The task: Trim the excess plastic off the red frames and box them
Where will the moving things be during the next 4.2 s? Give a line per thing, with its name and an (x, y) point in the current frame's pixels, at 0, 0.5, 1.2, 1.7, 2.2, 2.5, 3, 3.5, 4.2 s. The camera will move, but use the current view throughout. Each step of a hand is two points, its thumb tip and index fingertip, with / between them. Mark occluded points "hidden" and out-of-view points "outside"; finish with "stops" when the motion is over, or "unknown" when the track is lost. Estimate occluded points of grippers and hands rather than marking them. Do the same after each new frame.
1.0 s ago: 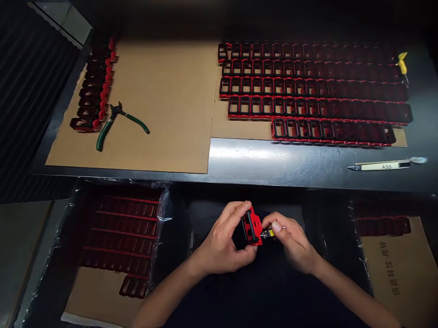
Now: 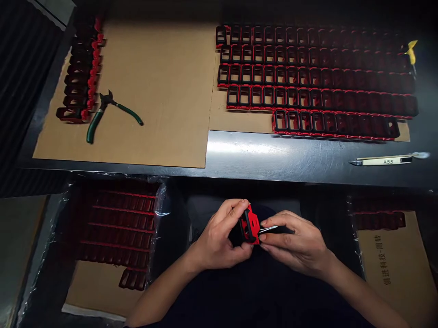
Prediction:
red and black plastic frame: (250, 225) (250, 225) (250, 224) (251, 227) (250, 227) (249, 225) (227, 219) (239, 221) (246, 218)
metal nail clipper: (272, 230) (272, 230) (272, 231) (269, 227) (268, 231) (265, 233) (271, 152) stops
left hand: (246, 238)/(251, 199) (246, 237)/(251, 199) (246, 235)/(250, 199) (246, 234)/(254, 202) (245, 234)/(254, 202) (244, 234)/(252, 203) (237, 242)/(224, 200) (248, 243)/(237, 198) (256, 240)/(247, 195)
right hand: (265, 242)/(261, 240) (265, 243)/(260, 240) (264, 244)/(261, 242) (265, 243)/(258, 241) (266, 241)/(257, 241) (267, 241)/(257, 244) (272, 158)/(275, 155) (252, 222)/(241, 220) (254, 229)/(249, 218)

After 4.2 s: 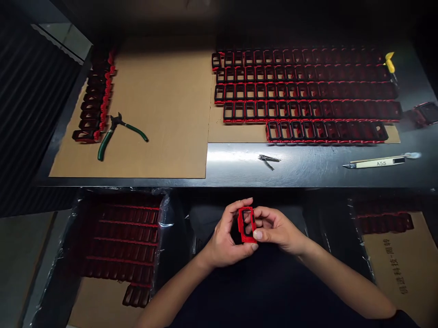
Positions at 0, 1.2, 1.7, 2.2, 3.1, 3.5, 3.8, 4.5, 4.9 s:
red and black plastic frame: (247, 225) hidden hidden (418, 222) stops
red and black plastic frame: (428, 113) (428, 113) (425, 114) (416, 130) (258, 219) (258, 222) (255, 221) (252, 216) (252, 214)
red and black plastic frame: (419, 117) (419, 117) (416, 117) (407, 133) (240, 218) (242, 222) (240, 224) (233, 218) (233, 216)

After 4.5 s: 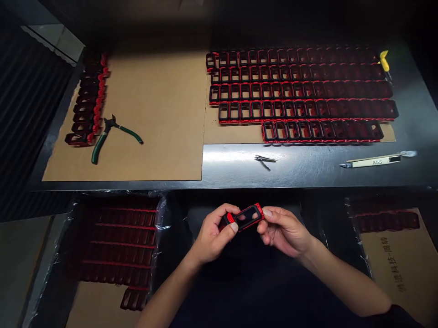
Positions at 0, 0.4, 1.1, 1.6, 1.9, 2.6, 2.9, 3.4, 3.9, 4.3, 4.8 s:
red and black plastic frame: (248, 218) (248, 215) (244, 223) (249, 216) (249, 218) (249, 224) (249, 221) (253, 227) (254, 226) (253, 234) (255, 235)
red and black plastic frame: (229, 220) (229, 218) (226, 215) (229, 229) (232, 230) (236, 234) (238, 235) (238, 238) (241, 234) (238, 240) (239, 240)
left hand: (237, 222)/(239, 215) (242, 219)/(239, 218) (237, 208)/(232, 219) (252, 236)/(240, 199) (255, 241)/(242, 200) (250, 237)/(247, 206) (245, 232)/(247, 208) (256, 245)/(249, 215) (255, 239)/(249, 203) (256, 247)/(252, 208) (254, 250)/(255, 212)
right hand: (264, 211)/(257, 219) (263, 207)/(256, 214) (255, 217)/(258, 228) (255, 237)/(256, 234) (249, 242)/(248, 238) (259, 228)/(253, 215) (250, 233)/(248, 223) (260, 229)/(249, 219) (253, 225)/(246, 210) (255, 230)/(250, 226) (250, 245)/(250, 243)

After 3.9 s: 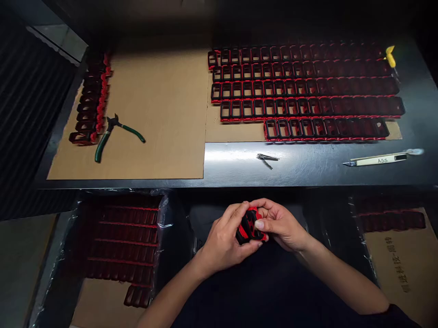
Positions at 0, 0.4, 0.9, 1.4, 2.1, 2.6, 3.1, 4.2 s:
metal nail clipper: (267, 159) (267, 159) (267, 159) (269, 160) (277, 238) (274, 238) (270, 240) (265, 162)
red and black plastic frame: (256, 224) (254, 231) (256, 232) (249, 227) (256, 232) (254, 232) (254, 233) (232, 234)
red and black plastic frame: (242, 232) (239, 238) (240, 237) (236, 235) (240, 238) (239, 239) (240, 240) (220, 241)
left hand: (257, 237)/(251, 201) (258, 246)/(254, 206) (256, 249)/(257, 210) (255, 247)/(246, 203) (259, 250)/(253, 206) (258, 249)/(252, 206) (255, 249)/(254, 209) (246, 257)/(226, 218)
right hand: (255, 223)/(248, 208) (257, 228)/(252, 225) (252, 244)/(252, 241) (271, 168)/(274, 159) (270, 248)/(267, 250) (268, 251)/(265, 250) (267, 255)/(261, 251) (264, 198)/(260, 196)

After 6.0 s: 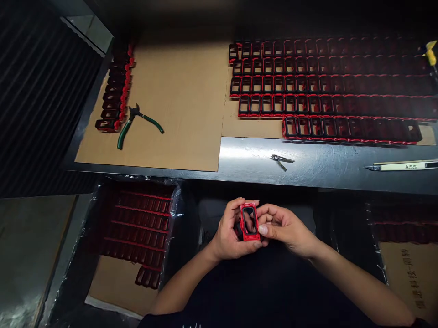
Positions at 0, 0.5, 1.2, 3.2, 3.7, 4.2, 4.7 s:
red and black plastic frame: (250, 222) (253, 219) (259, 220) hidden hidden hidden hidden
red and black plastic frame: (238, 226) (241, 226) (247, 230) (273, 212) (258, 211) (256, 216) (257, 219)
left hand: (261, 250)/(245, 201) (262, 244)/(245, 196) (265, 234)/(257, 197) (282, 194)/(279, 196) (251, 194)/(263, 193) (260, 238)/(263, 190) (250, 235)/(257, 191)
right hand: (257, 230)/(253, 220) (261, 214)/(253, 218) (267, 218)/(254, 214) (369, 213)/(367, 208) (256, 233)/(257, 225) (256, 238)/(253, 227) (266, 216)/(255, 220)

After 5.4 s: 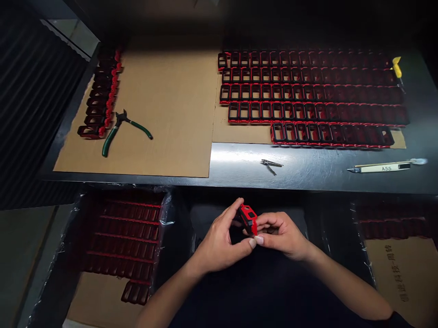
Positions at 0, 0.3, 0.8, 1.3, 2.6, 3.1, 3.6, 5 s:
metal nail clipper: (271, 164) (271, 164) (271, 164) (271, 164) (271, 164) (271, 164) (271, 164) (275, 238)
red and black plastic frame: (248, 220) (247, 221) (251, 226) (253, 227) (256, 230) (256, 226) (256, 218) (256, 231)
left hand: (252, 239)/(242, 198) (257, 240)/(244, 197) (251, 239)/(251, 201) (249, 237)/(245, 200) (260, 245)/(236, 200) (263, 246)/(235, 194) (256, 234)/(248, 202) (255, 248)/(253, 209)
right hand: (254, 241)/(248, 230) (253, 244)/(246, 233) (250, 241)/(246, 234) (265, 224)/(257, 219) (265, 225)/(248, 217) (263, 225)/(249, 216) (256, 225)/(256, 216) (267, 251)/(266, 250)

